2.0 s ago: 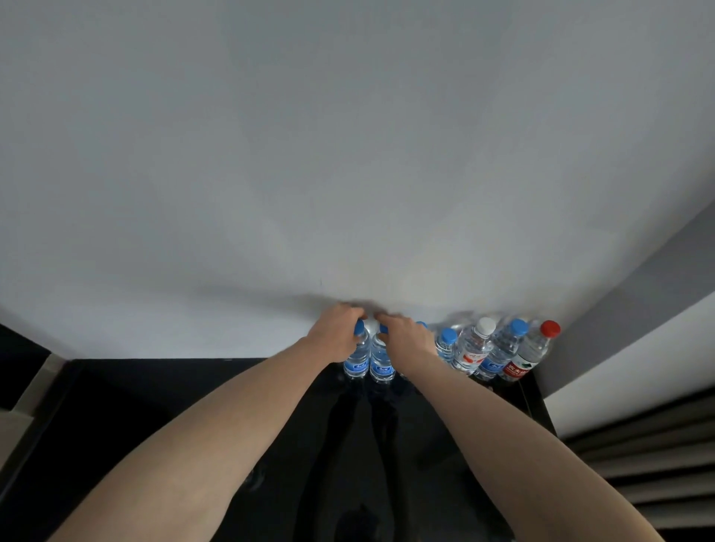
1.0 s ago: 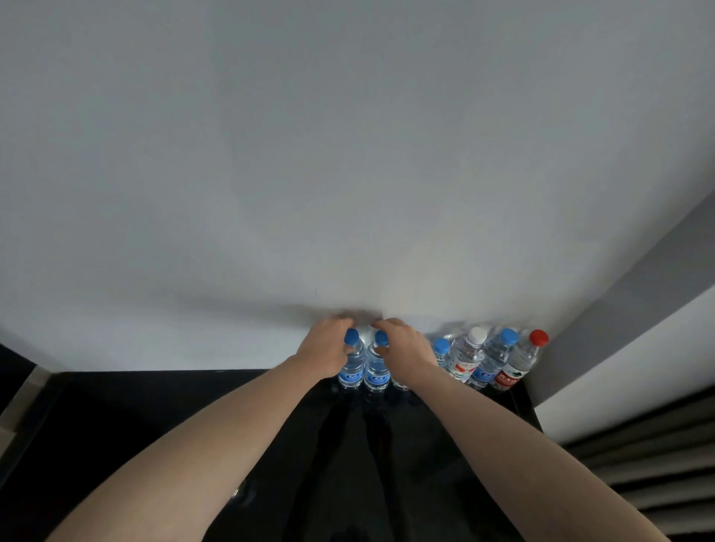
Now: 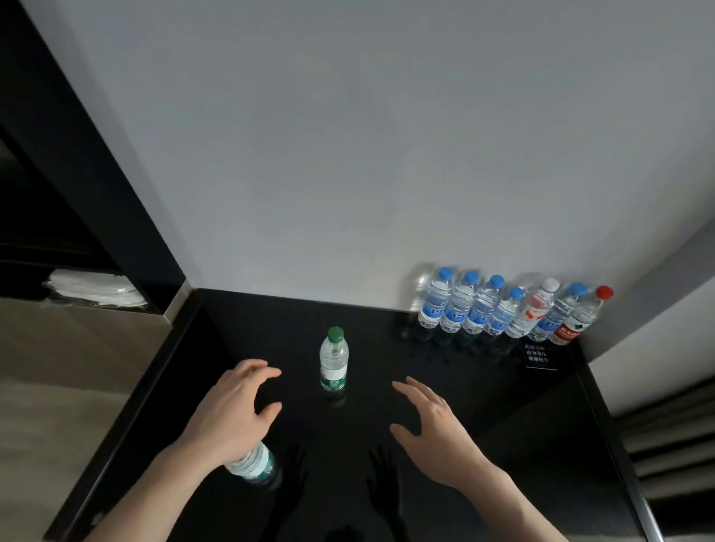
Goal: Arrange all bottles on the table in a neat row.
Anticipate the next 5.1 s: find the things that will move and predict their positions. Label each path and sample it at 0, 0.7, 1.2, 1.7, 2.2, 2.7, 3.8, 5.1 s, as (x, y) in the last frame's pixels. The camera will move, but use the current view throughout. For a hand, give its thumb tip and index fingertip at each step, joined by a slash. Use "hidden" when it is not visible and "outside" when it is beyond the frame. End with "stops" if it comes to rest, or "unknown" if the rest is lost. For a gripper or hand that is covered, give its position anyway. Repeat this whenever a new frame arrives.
green-capped water bottle: (252, 462) (244, 469) (234, 459) (231, 451) (231, 443) (233, 432) (279, 352) (285, 343)
green-capped water bottle: (334, 360) (334, 360) (334, 360) (334, 378) (337, 393) (336, 397) (343, 385) (405, 303)
left hand: (281, 400)/(280, 366) (240, 452)/(238, 426) (242, 444)/(242, 425) (243, 435)/(245, 416) (245, 417)/(246, 403) (244, 403)/(239, 391) (287, 331)/(275, 329) (292, 321)/(280, 321)
right hand: (392, 424)/(393, 376) (367, 462)/(368, 410) (318, 356)/(330, 316) (323, 361)/(331, 350) (334, 381)/(329, 365) (330, 380)/(329, 362) (344, 353)/(341, 345) (408, 277)/(405, 272)

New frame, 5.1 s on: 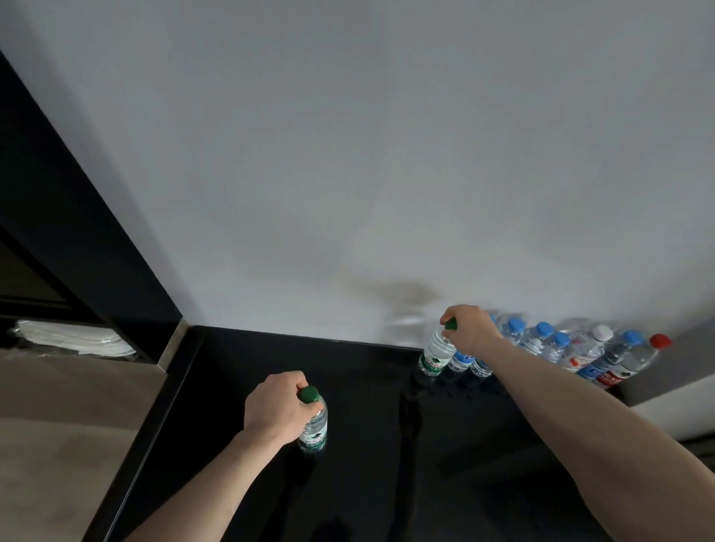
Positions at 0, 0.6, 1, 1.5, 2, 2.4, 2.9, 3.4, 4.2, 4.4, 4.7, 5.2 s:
green-capped water bottle: (313, 422) (313, 421) (314, 420) (315, 418) (315, 423) (341, 406) (409, 364) (433, 347) (435, 342) stops
left hand: (321, 396)/(306, 397) (323, 394)/(306, 395) (322, 393)/(306, 394) (323, 391)/(307, 393) (323, 395)/(307, 395) (352, 371)/(332, 373) (409, 331)/(395, 330) (440, 320)/(425, 319) (438, 312)/(428, 315) (444, 312)/(429, 314) (443, 312)/(432, 313) (438, 318)/(436, 314)
right hand: (448, 330)/(444, 323) (450, 325)/(445, 319) (457, 320)/(447, 315) (460, 319)/(446, 315) (433, 381)/(430, 348) (454, 420)/(451, 380) (492, 402)/(487, 367) (500, 377)/(494, 347) (478, 322)/(459, 313) (471, 318)/(454, 312) (473, 318)/(455, 307) (469, 318)/(453, 306)

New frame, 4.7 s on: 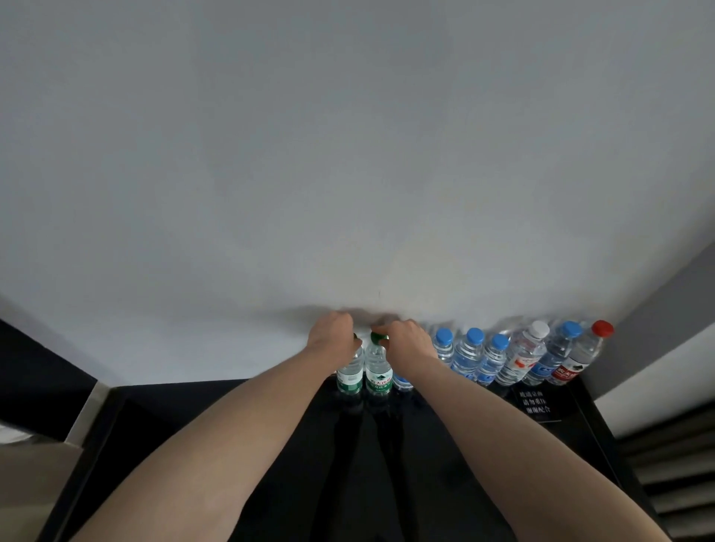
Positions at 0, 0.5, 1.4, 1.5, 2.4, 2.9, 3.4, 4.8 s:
green-capped water bottle: (350, 369) (349, 369) (350, 379) (351, 380) (355, 369) (355, 369) (355, 362) (334, 362)
blue-capped water bottle: (402, 381) (402, 381) (406, 360) stops
blue-capped water bottle: (442, 343) (442, 343) (431, 374) (430, 375) (442, 370) stops
red-capped water bottle: (580, 353) (580, 353) (580, 353) (580, 353) (580, 353) (580, 353) (584, 348) (552, 347)
left hand: (356, 337)/(342, 341) (350, 345)/(351, 339) (378, 342)/(377, 324) (379, 337)/(377, 326) (363, 359)/(352, 323) (364, 394)/(329, 360) (369, 384)/(345, 368) (351, 382)/(327, 366)
right hand: (391, 337)/(373, 328) (388, 338)/(371, 326) (410, 342)/(405, 329) (412, 340)/(408, 333) (463, 350)/(461, 316) (562, 403)/(595, 385) (552, 372)/(577, 361) (521, 366)/(538, 356)

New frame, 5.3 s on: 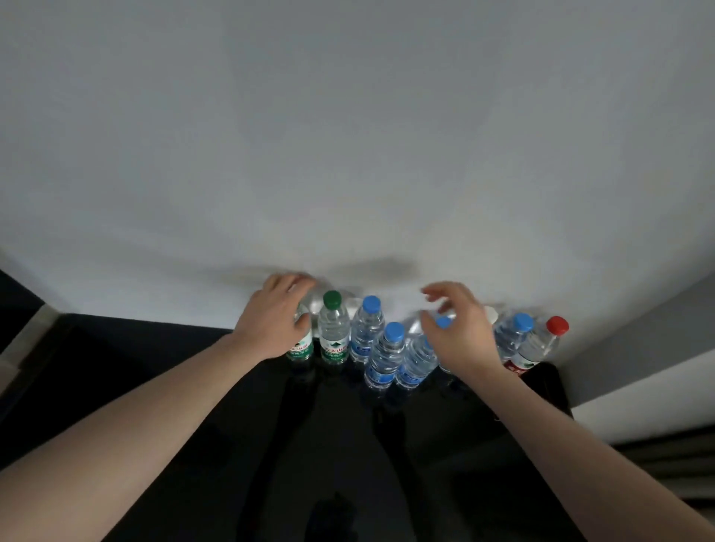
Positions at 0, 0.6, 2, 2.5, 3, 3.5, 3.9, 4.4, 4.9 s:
green-capped water bottle: (301, 338) (236, 331) (211, 318) stops
green-capped water bottle: (333, 329) (313, 334) (245, 320) stops
blue-capped water bottle: (365, 329) (365, 329) (363, 339) (280, 333) (273, 334) (279, 322) stops
blue-capped water bottle: (384, 356) (384, 356) (383, 359) (338, 336) (304, 327) (312, 315) stops
blue-capped water bottle: (418, 360) (418, 360) (418, 360) (418, 360) (418, 360) (418, 360) (425, 368) (378, 349) (337, 340)
small blue-capped water bottle: (444, 323) (444, 323) (444, 323) (444, 323) (444, 323) (445, 325) (446, 326) (431, 347) (379, 341)
left hand: (306, 313)/(313, 281) (236, 306)/(240, 292) (361, 311)/(374, 306) (276, 309)/(286, 300) (274, 305)/(275, 293) (312, 292)/(317, 274) (435, 354)/(438, 329) (374, 323)/(381, 311) (347, 311)/(342, 303)
right hand: (419, 312)/(416, 290) (295, 305)/(302, 298) (384, 336)/(390, 327) (345, 315)/(330, 301) (320, 305)/(300, 294) (377, 294)/(355, 279) (475, 330)/(449, 313) (455, 327)/(440, 319) (394, 324)/(385, 314)

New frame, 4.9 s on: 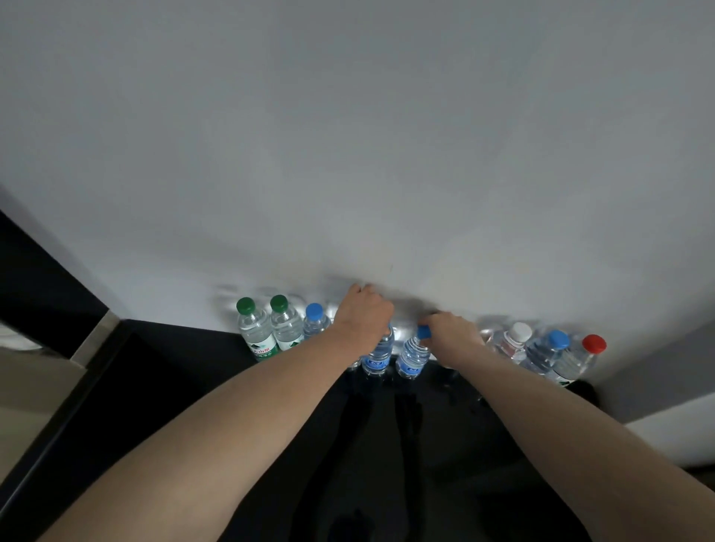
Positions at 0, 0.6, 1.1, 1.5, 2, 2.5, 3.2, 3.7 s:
blue-capped water bottle: (378, 351) (381, 357) (410, 334) (410, 334) (410, 334) (410, 334) hidden hidden
white-capped water bottle: (511, 342) (511, 342) (522, 368) (506, 362) (450, 354) (449, 359) (442, 351) (442, 351)
blue-capped water bottle: (544, 352) (544, 352) (548, 366) (531, 362) (472, 354) stops
red-capped water bottle: (577, 359) (577, 359) (577, 359) (577, 359) (577, 359) (576, 375) (524, 372) (509, 373)
left hand: (385, 324)/(380, 316) (407, 326)/(400, 308) (524, 342)/(532, 319) (495, 334)/(504, 324) (444, 320)/(455, 313) (458, 335)/(461, 312) (424, 336)/(447, 309) (394, 346)/(418, 323)
right hand: (429, 337)/(419, 327) (440, 332)/(432, 313) (570, 345)/(550, 325) (549, 347)/(534, 332) (482, 334)/(476, 321) (584, 342)/(579, 328) (535, 344)/(523, 337) (527, 342)/(517, 326)

